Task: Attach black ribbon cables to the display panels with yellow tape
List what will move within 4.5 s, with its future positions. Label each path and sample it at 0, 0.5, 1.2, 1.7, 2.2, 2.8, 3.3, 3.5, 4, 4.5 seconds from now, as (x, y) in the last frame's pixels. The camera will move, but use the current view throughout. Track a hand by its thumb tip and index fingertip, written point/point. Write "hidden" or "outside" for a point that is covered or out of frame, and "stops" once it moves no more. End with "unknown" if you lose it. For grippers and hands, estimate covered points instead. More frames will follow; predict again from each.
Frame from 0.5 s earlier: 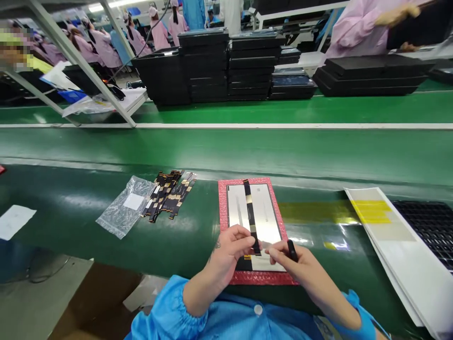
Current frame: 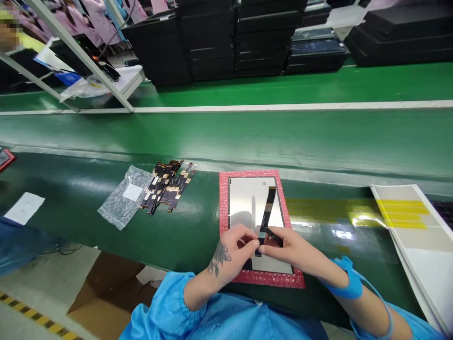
black ribbon cable: (267, 214) (258, 215) (252, 220) stops
black tweezers: (273, 237) (261, 237) (255, 243) (255, 243) (256, 243) (255, 245) (255, 246) (254, 247) (255, 241) outside
left hand: (256, 240)/(256, 242) (244, 264)/(249, 255) (241, 266)/(247, 261) (241, 266)/(248, 261) (241, 266)/(248, 260) (241, 266)/(248, 261) (241, 266)/(248, 261) (241, 267)/(248, 260) (242, 269)/(247, 255) (240, 264)/(250, 256)
right hand: (259, 244)/(266, 248) (254, 240)/(256, 246) (251, 245)/(256, 252) (251, 244)/(255, 251) (251, 244)/(255, 251) (251, 245)/(255, 252) (252, 246)/(256, 254) (252, 247)/(255, 254) (252, 243)/(252, 240) (426, 258)/(398, 262)

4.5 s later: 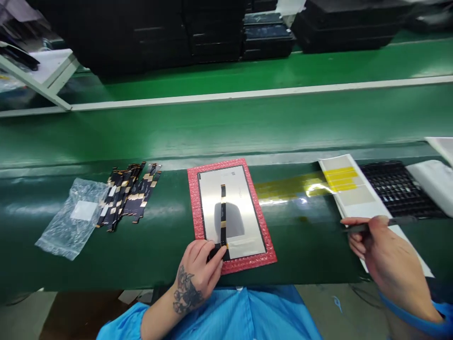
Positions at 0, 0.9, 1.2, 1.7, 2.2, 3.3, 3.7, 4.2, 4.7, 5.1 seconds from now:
black tweezers: (375, 225) (346, 220) (350, 222) (344, 234) (254, 243) (254, 245) (254, 245) (255, 246) (260, 247) (263, 249)
small piece of yellow tape: (303, 220) (303, 220) (305, 220) (300, 228) (225, 246) stops
left hand: (217, 259)/(225, 248) (301, 253)/(303, 227) (301, 253)/(303, 227) (259, 239)/(263, 227) (213, 251)/(219, 238) (211, 251)/(217, 239) (211, 257)/(220, 248) (218, 259)/(224, 248) (217, 259)/(224, 247) (220, 264)/(221, 239)
right hand: (355, 213)/(340, 220) (327, 217)/(329, 216) (331, 218)/(332, 218) (324, 228)/(331, 228) (239, 243)/(250, 240) (238, 243)/(244, 244) (238, 243)/(244, 245) (237, 244)/(244, 245) (244, 243)/(252, 242) (247, 246)/(253, 243)

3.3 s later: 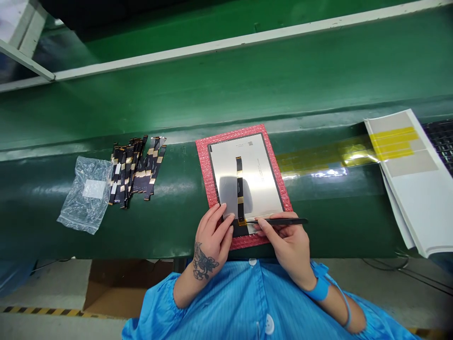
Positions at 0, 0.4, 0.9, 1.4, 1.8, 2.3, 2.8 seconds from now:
black tweezers: (279, 221) (279, 221) (279, 222) (287, 223) (290, 225) (292, 226) (304, 228)
left hand: (228, 227)/(235, 215) (229, 233)/(239, 224) (236, 235)/(243, 224) (235, 234)/(242, 222) (239, 239)/(239, 215) (254, 251)/(249, 217) (250, 256)/(256, 229)
right hand: (259, 220)/(266, 220) (260, 220)/(265, 220) (259, 220)/(265, 221) (268, 220)/(276, 218) (271, 222)/(277, 220) (273, 224)/(277, 221) (286, 224)/(291, 222)

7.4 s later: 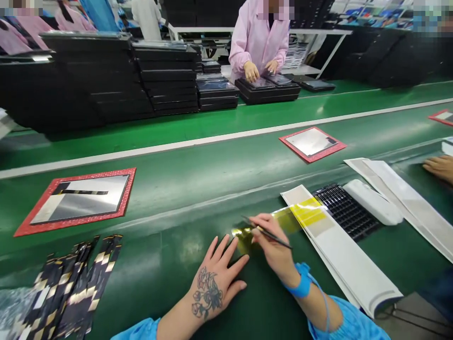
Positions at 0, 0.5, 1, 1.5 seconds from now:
black tweezers: (268, 233) (281, 218) (275, 221) (277, 220)
left hand: (245, 283)/(250, 256) (242, 280)/(246, 261) (239, 275)/(243, 256) (241, 276)/(244, 258)
right hand: (255, 229)/(251, 220) (272, 217)/(271, 215) (266, 222)/(264, 220) (267, 220)/(266, 220)

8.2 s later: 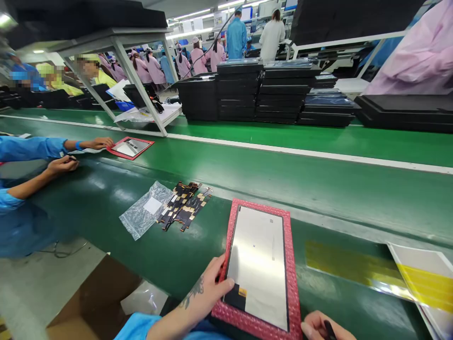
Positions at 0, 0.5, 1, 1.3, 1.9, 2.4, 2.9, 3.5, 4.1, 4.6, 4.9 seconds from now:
black ribbon cable: hidden hidden (193, 221) (266, 262) (265, 259) (265, 254) (259, 252) (253, 255) (250, 256) stops
black tweezers: hidden hidden (345, 321) (282, 288) (276, 272) (265, 271) (261, 269) (256, 274) (254, 275) stops
left hand: (233, 283)/(236, 258) (184, 226)/(183, 225) (193, 232)/(191, 238) (255, 283)/(252, 294) (236, 272)/(243, 274) (236, 296)/(246, 288) (235, 295)/(244, 291) (233, 293)/(242, 292) (230, 295)/(239, 294) (231, 296)/(240, 294) (230, 302)/(240, 295)

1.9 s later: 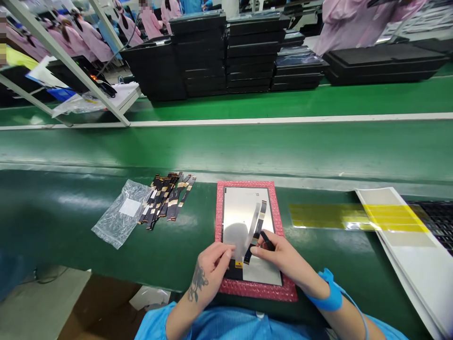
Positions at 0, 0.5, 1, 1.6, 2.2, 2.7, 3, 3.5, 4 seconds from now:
black ribbon cable: (256, 231) (255, 226) (250, 226) (245, 230) (242, 232) stops
black tweezers: (267, 241) (258, 241) (253, 241) (249, 246) (248, 248) (247, 249) (247, 249) (247, 249) (311, 230)
left hand: (230, 252)/(237, 251) (233, 272)/(241, 262) (232, 272)/(240, 265) (231, 270)/(238, 267) (228, 273)/(236, 269) (229, 273)/(237, 269) (229, 279)/(237, 270) (231, 281)/(238, 267) (230, 279)/(239, 264)
right hand: (251, 247)/(259, 250) (252, 240)/(257, 250) (248, 241)/(251, 249) (243, 248)/(248, 255) (243, 251)/(247, 257) (243, 252)/(247, 257) (243, 252)/(245, 257) (244, 253)/(246, 257) (295, 220)/(286, 229)

